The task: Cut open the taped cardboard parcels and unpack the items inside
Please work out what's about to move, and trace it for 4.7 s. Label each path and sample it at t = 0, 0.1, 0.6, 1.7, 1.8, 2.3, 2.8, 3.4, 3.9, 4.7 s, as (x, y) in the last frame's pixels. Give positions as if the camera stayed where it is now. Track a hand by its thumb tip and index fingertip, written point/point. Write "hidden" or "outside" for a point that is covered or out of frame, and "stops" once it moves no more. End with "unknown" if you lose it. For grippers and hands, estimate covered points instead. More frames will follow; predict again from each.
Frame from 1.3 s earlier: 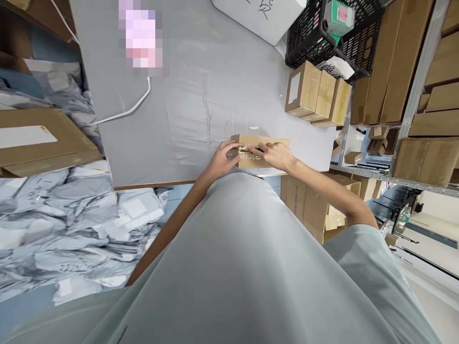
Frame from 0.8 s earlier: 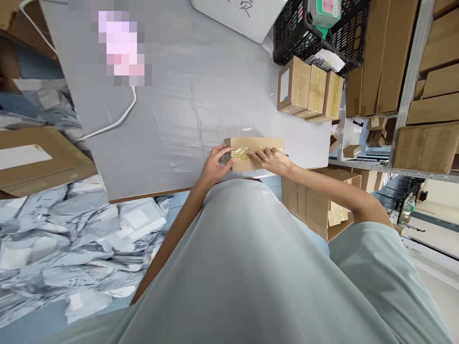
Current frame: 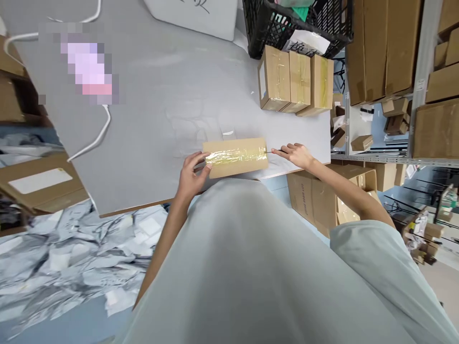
small taped cardboard box: (235, 158) (235, 157) (241, 152) (258, 148) stops
red and black utility knife: (277, 152) (277, 151) (275, 151) (266, 154) (264, 154) (249, 161) stops
left hand: (211, 164)/(209, 155) (210, 164)/(207, 154) (254, 155)/(257, 135) (236, 155)/(231, 134) (234, 146)/(232, 134) (237, 141)/(234, 139) stops
right hand: (286, 153)/(272, 150) (284, 152)/(271, 150) (276, 152)/(271, 147) (262, 159)/(262, 144) (261, 159)/(262, 144) (250, 167)/(248, 151) stops

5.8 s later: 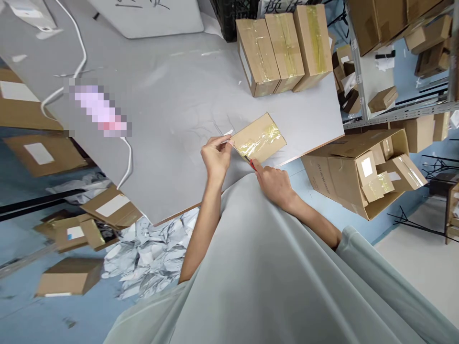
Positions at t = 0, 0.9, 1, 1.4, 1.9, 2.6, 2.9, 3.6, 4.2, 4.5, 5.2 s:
red and black utility knife: (252, 165) (247, 157) (247, 157) (246, 157) (255, 168) (278, 149) (271, 135) (300, 136) (286, 142) (285, 143) (284, 135)
left hand: (232, 141)/(233, 136) (232, 142)/(233, 137) (232, 141)/(232, 137) (232, 143)/(232, 138) (233, 145)/(235, 141) (247, 161)/(233, 142) (247, 161)/(236, 142) (278, 143)/(274, 134) (282, 147)/(280, 133) (283, 147)/(280, 134) (281, 152)/(280, 132)
right hand: (261, 173)/(254, 158) (257, 166)/(247, 152) (256, 165)/(246, 152) (256, 166)/(247, 153) (265, 178)/(255, 163) (278, 156)/(277, 140) (266, 143)/(269, 127) (301, 142)/(302, 128) (290, 148)/(286, 133) (287, 148)/(285, 133) (290, 150)/(283, 128)

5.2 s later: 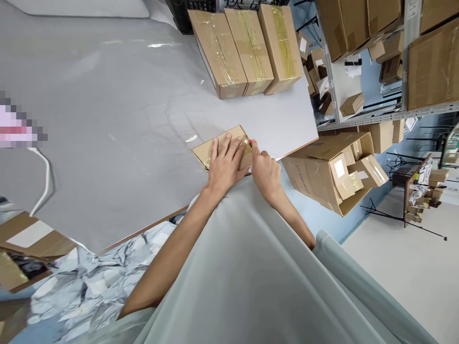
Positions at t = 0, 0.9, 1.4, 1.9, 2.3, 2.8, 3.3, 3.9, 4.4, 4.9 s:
small taped cardboard box: (223, 150) (229, 151) (235, 152) (223, 154) (223, 155) (225, 157) (225, 156) (226, 155) stops
red and black utility knife: (252, 145) (277, 155) (281, 140) (227, 159) (212, 163) (210, 164) (229, 155) (268, 138) (271, 150) (279, 149)
left hand: (251, 163)/(249, 142) (256, 161)/(250, 124) (224, 180)/(192, 144) (215, 177)/(178, 148) (211, 174)/(191, 152) (209, 177)/(193, 154) (208, 176)/(191, 154) (209, 175)/(190, 153) (245, 152)/(246, 132) (247, 151)/(247, 143)
right hand: (259, 161)/(251, 138) (279, 161)/(279, 149) (280, 144)/(275, 147) (231, 161)/(227, 159) (217, 164)/(219, 162) (217, 163)/(220, 163) (234, 160)/(232, 158) (272, 138)/(267, 138) (278, 151)/(272, 148) (280, 150)/(274, 147)

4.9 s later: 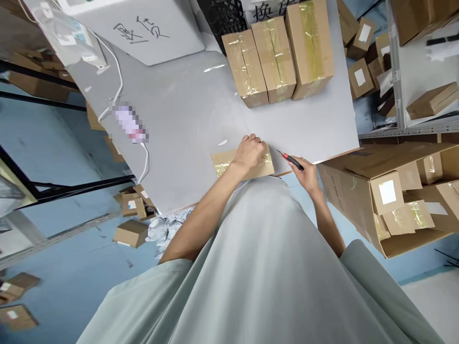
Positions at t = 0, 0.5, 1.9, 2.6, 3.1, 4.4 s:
small taped cardboard box: (242, 162) (248, 147) (236, 157) (236, 153) (238, 155) (227, 148)
red and black utility knife: (291, 161) (282, 154) (219, 174) (220, 179) (224, 184) (264, 141)
left hand: (260, 158)/(263, 150) (226, 163)/(223, 138) (210, 152)/(214, 145) (208, 153)/(211, 147) (210, 156)/(211, 151) (239, 160)/(231, 138)
right hand: (291, 162)/(287, 157) (278, 157)/(277, 156) (220, 182)/(220, 164) (223, 193)/(219, 171) (233, 201)/(228, 181) (260, 151)/(262, 130)

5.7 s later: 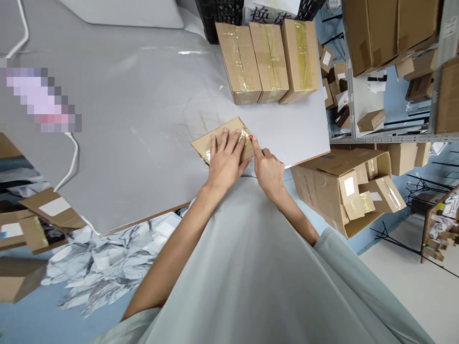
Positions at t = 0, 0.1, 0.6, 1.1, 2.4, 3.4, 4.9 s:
small taped cardboard box: (224, 143) (224, 143) (225, 146) (229, 145) (232, 144) (194, 155) (198, 150)
red and black utility knife: (252, 140) (250, 137) (265, 158) (261, 147) (283, 147) (280, 155) (280, 155)
left hand: (254, 158)/(250, 135) (254, 158)/(250, 135) (252, 160)/(250, 138) (251, 161)/(249, 139) (251, 159)/(236, 115) (185, 171)/(168, 157) (191, 162)/(189, 148)
right hand: (258, 158)/(252, 135) (256, 157)/(249, 134) (272, 173)/(268, 153) (264, 162)/(260, 141) (282, 151)/(281, 149) (233, 151)/(233, 144) (222, 145)/(211, 118)

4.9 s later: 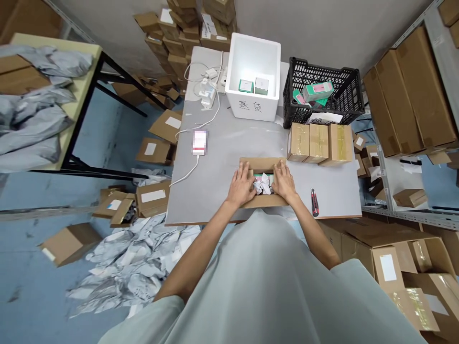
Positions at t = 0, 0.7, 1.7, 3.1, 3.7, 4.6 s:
small taped cardboard box: (262, 183) (263, 189) (260, 192) stops
green and pink product box: (261, 179) (261, 179) (262, 184) (263, 184) (264, 186) (241, 158)
left hand: (253, 189)/(255, 180) (244, 190)/(242, 182) (269, 192)/(271, 185) unknown
right hand: (274, 183)/(274, 166) (288, 187)/(282, 182) (271, 191)/(273, 183) (276, 188)/(273, 185) (275, 192)/(276, 180) (266, 171)/(266, 152)

